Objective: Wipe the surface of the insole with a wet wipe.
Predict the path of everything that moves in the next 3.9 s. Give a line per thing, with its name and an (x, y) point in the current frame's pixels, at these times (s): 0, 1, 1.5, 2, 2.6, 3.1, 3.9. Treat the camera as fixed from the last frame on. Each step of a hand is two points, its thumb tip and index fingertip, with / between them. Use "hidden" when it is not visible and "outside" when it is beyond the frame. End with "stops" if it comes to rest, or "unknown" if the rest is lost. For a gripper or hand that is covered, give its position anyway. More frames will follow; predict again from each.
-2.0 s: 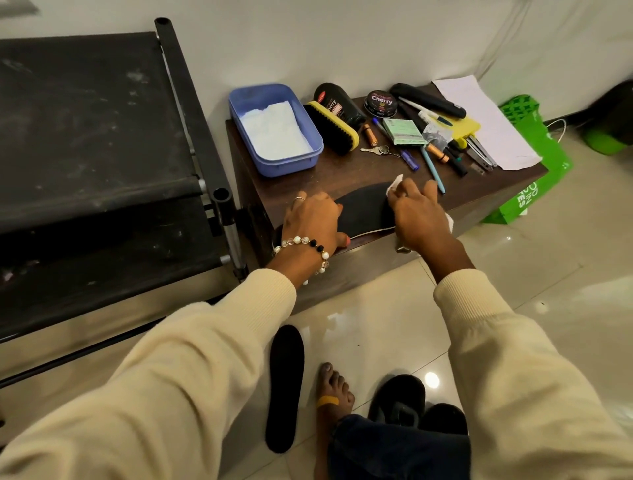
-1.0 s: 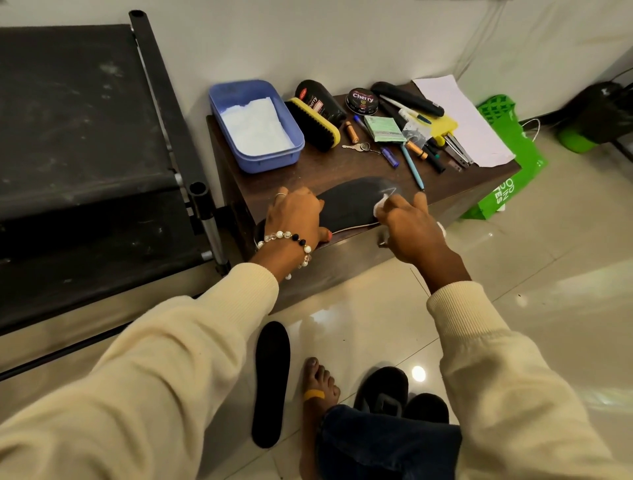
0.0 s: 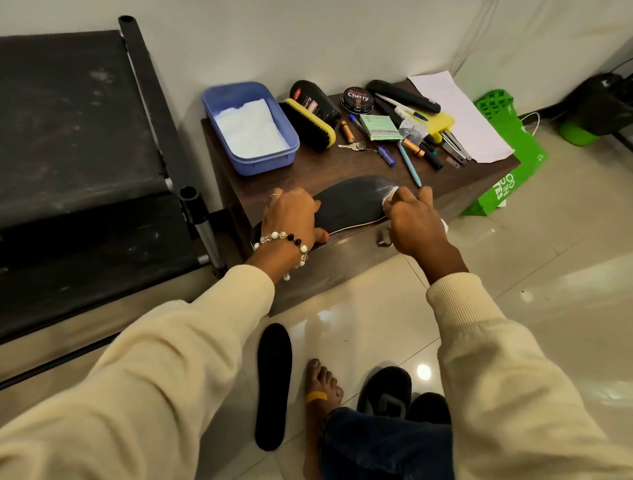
white wet wipe: (390, 197) (387, 185) (357, 181) (361, 176) (373, 178) (388, 177) (391, 186)
right hand: (392, 221)/(387, 204) (390, 203)/(390, 185) (361, 202)/(359, 189) (367, 196)/(363, 175) (380, 197)/(376, 175) (393, 201)/(389, 175) (389, 202)/(390, 194)

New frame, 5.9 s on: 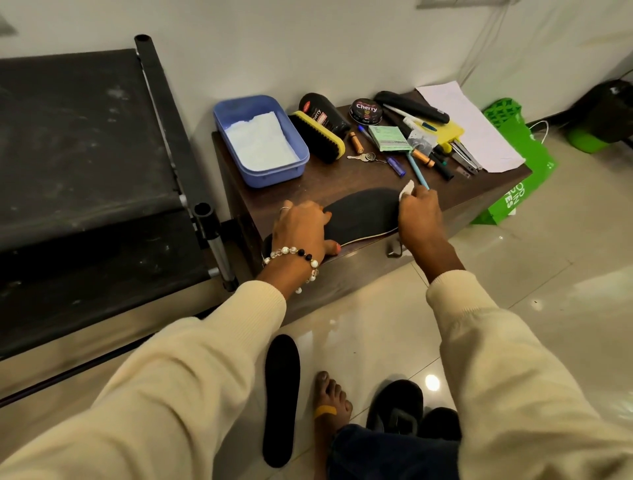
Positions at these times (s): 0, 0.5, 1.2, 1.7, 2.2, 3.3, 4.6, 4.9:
plain black insole: (342, 218) (336, 225) (240, 427) (237, 423) (235, 408) stops
white wet wipe: (407, 190) (398, 250) outside (260, 425) (257, 449) outside outside outside
left hand: (341, 238)/(328, 206) (342, 262)/(320, 209) (222, 472)/(210, 430) (209, 451)/(216, 432) (208, 439)/(207, 418) outside outside outside
right hand: (411, 204)/(409, 203) (401, 215)/(399, 215) (254, 444)/(254, 452) (251, 422)/(250, 427) (257, 422)/(260, 417) outside outside outside

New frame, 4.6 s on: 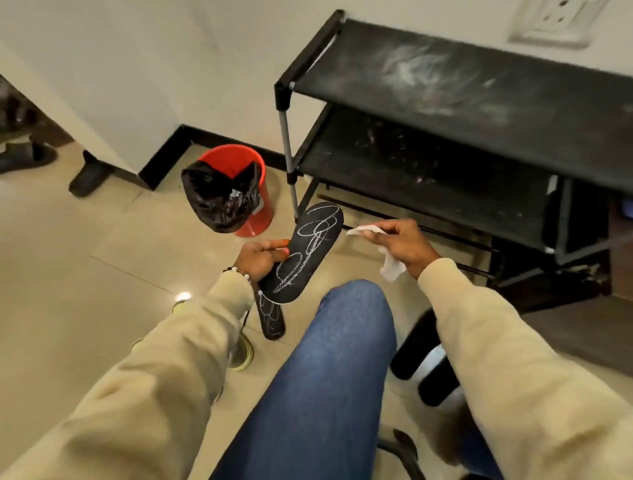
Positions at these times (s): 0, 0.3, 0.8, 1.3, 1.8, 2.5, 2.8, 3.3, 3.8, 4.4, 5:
white wet wipe: (386, 254) (480, 285) outside outside outside outside outside (632, 293) (627, 292) (619, 281) (618, 278)
dark insole with white scribbles: (304, 252) (389, 259) outside outside outside outside outside outside outside outside outside
left hand: (288, 257)/(291, 247) (366, 256)/(370, 243) outside outside outside outside (629, 308)/(611, 265) (629, 317)/(613, 267) (631, 310)/(622, 262) (632, 308)/(612, 263) outside/(610, 263)
right hand: (364, 232)/(361, 228) (480, 240)/(473, 249) outside outside outside outside outside outside/(632, 296) outside/(612, 289) (622, 297)/(608, 267) outside/(618, 266)

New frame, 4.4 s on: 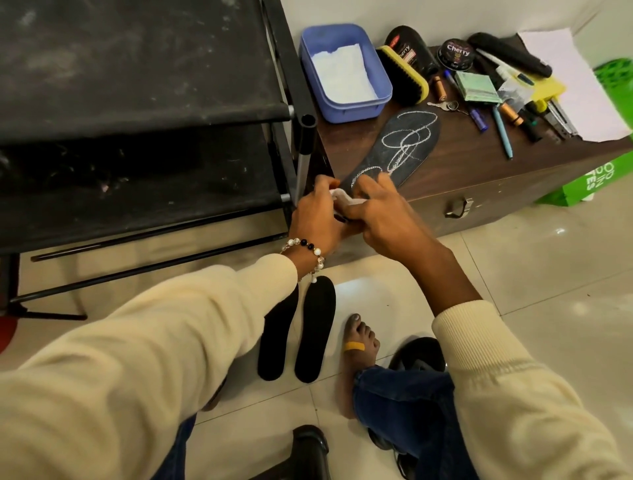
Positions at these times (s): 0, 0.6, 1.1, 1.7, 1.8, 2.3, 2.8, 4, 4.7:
white wet wipe: (345, 200) (344, 197) (359, 203) (358, 205) (369, 212) (356, 207) (367, 204) (374, 180) (361, 175)
dark insole with white scribbles: (390, 161) (395, 163) (397, 162) (400, 164) (399, 164) (401, 165) (400, 163) (405, 158) (402, 156)
right hand: (355, 215)/(331, 191) (366, 212)/(339, 185) (395, 218)/(357, 198) (391, 220)/(352, 203) (404, 222)/(364, 207) (382, 217)/(346, 202) (397, 209)/(363, 202) (397, 195)/(374, 171) (372, 191)/(357, 165)

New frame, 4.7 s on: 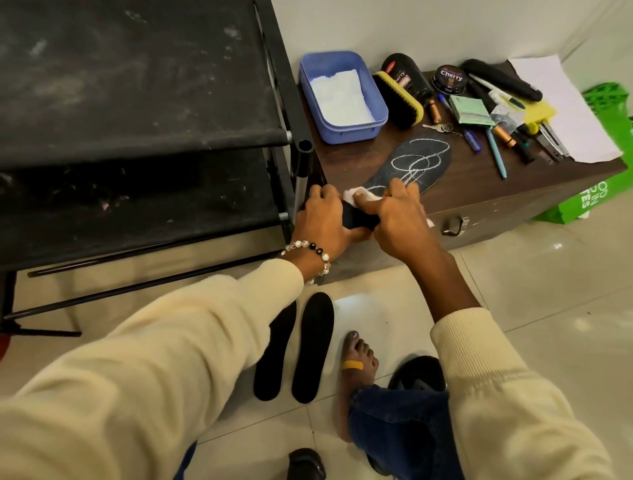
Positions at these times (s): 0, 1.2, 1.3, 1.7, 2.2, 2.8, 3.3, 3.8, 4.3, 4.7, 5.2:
white wet wipe: (358, 195) (364, 196) (366, 206) (383, 200) (383, 207) (392, 209) (368, 211) (385, 191) (364, 190) (367, 184) (383, 183)
right hand: (368, 210)/(353, 185) (388, 217)/(360, 191) (397, 220)/(363, 195) (413, 224)/(384, 193) (407, 231)/(380, 200) (416, 236)/(391, 207) (392, 233)/(360, 205) (409, 216)/(385, 181) (381, 210)/(356, 177) (384, 203)/(361, 170) (401, 207)/(382, 180)

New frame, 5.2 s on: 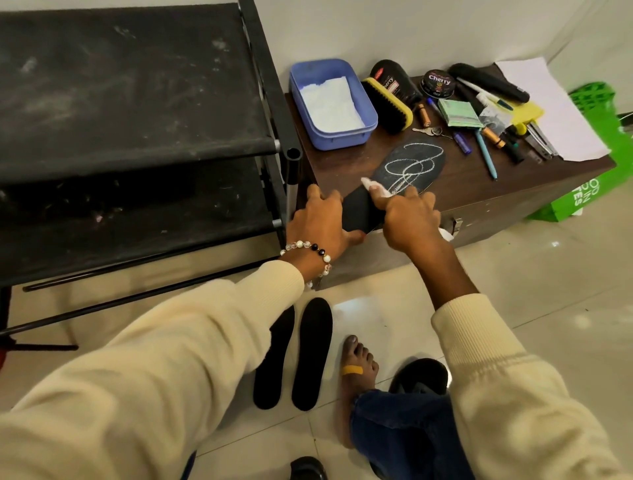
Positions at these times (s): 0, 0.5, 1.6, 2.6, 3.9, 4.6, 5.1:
white wet wipe: (375, 187) (373, 203) (422, 229) (395, 192) (390, 179) (376, 170) (367, 183)
left hand: (364, 234)/(336, 203) (365, 234)/(337, 204) (380, 233)/(349, 197) (369, 234)/(349, 195) (369, 235)/(343, 199) stops
right hand: (393, 210)/(374, 184) (401, 225)/(366, 197) (425, 186)/(429, 195) (411, 224)/(397, 198) (401, 207)/(400, 189) (390, 196)/(389, 178) (380, 207)/(373, 190)

